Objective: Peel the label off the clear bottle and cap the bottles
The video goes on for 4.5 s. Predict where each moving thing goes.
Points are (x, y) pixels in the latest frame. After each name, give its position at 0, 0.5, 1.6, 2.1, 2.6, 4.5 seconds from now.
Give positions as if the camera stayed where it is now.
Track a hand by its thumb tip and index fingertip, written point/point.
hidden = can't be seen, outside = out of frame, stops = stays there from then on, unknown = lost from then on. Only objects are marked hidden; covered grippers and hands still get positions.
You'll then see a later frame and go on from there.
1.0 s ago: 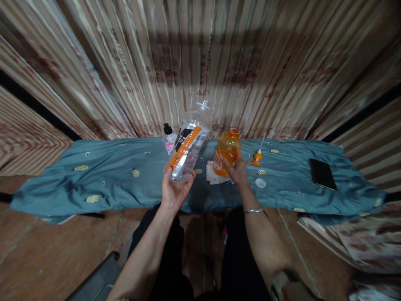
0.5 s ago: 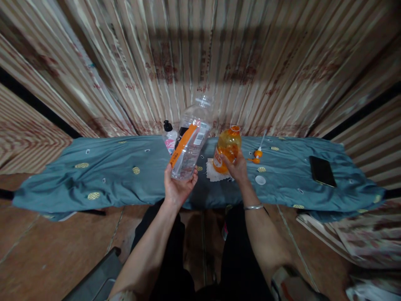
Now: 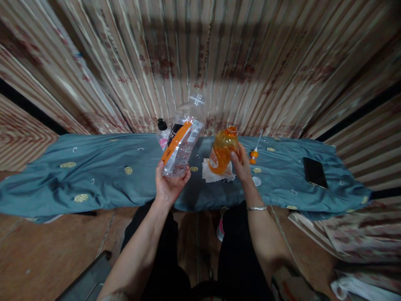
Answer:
clear plastic bottle with orange and silver label: (185, 139) (186, 145) (189, 131) (189, 137) (188, 141) hidden
left hand: (163, 158)/(175, 157) (169, 158)/(170, 154) (167, 138)/(167, 136) (168, 142)/(166, 138) (167, 147)/(164, 141) unknown
right hand: (231, 153)/(233, 140) (218, 159)/(232, 141) (218, 145)/(228, 126) (217, 152)/(228, 134) (218, 150)/(228, 135) (217, 152)/(229, 141)

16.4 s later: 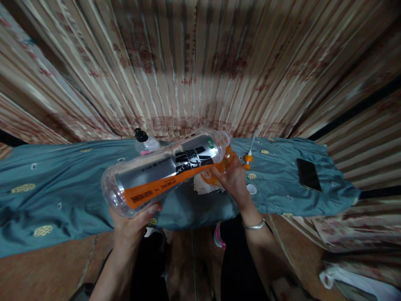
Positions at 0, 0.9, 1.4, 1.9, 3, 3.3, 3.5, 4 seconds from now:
clear plastic bottle with orange and silver label: (167, 170) (167, 170) (167, 169) (174, 168) (201, 172) (187, 171) (181, 170) (152, 170)
orange soap bottle: (217, 167) (217, 167) (217, 167) (219, 165) (220, 165) (218, 159) stops
left hand: (157, 201)/(148, 196) (158, 201)/(150, 197) (157, 200)/(151, 197) (163, 198)/(139, 167) (180, 190)/(181, 179) (172, 189)/(172, 180) (164, 189)/(164, 181) (156, 196)/(156, 180)
right hand: (209, 164)/(222, 153) (209, 164)/(221, 152) (209, 164)/(222, 152) (209, 163)/(222, 152) (217, 160)/(227, 154) (213, 163)/(224, 155) stops

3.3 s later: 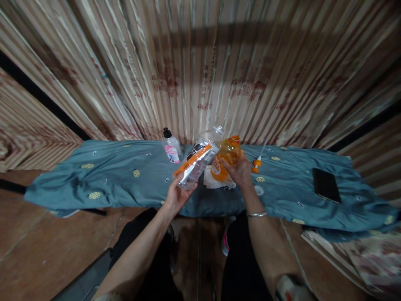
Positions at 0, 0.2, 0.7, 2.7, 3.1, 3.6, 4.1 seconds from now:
clear plastic bottle with orange and silver label: (198, 159) (194, 157) (173, 155) (167, 165) stops
orange soap bottle: (227, 158) (226, 158) (226, 158) (224, 159) (224, 159) (223, 158) (218, 163)
white paper tissue: (217, 181) (217, 181) (217, 181) (217, 181) (217, 181) (220, 184) (230, 184)
left hand: (185, 174)/(186, 169) (179, 172)/(180, 169) (173, 176)/(174, 168) (175, 190)/(155, 178) (216, 187)/(193, 162) (231, 168)/(217, 148) (226, 176)/(209, 150)
right hand: (221, 158)/(231, 154) (220, 159)/(231, 154) (220, 158)/(231, 154) (216, 159)/(228, 151) (237, 168)/(242, 158) (227, 177)/(225, 173) (237, 179)/(237, 182)

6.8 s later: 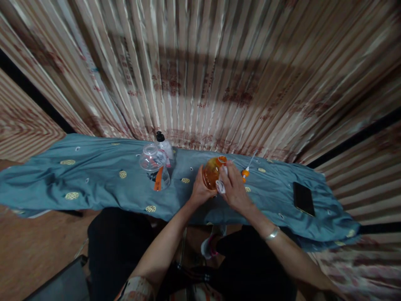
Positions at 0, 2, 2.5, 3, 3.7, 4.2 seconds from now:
orange soap bottle: (213, 172) (186, 188) (208, 178) (213, 169) (217, 170) (218, 167)
white paper tissue: (221, 186) (211, 219) (221, 179) (220, 179) (222, 183) (220, 176)
left hand: (219, 190)/(204, 165) (205, 204)/(194, 188) (216, 197)/(204, 174) (216, 183)/(206, 168) (206, 185)/(206, 171) (206, 186)/(207, 174)
right hand: (218, 184)/(214, 169) (207, 194)/(194, 191) (221, 157)/(214, 166) (215, 176)/(221, 165) (216, 179)/(212, 174) (211, 174)/(232, 165)

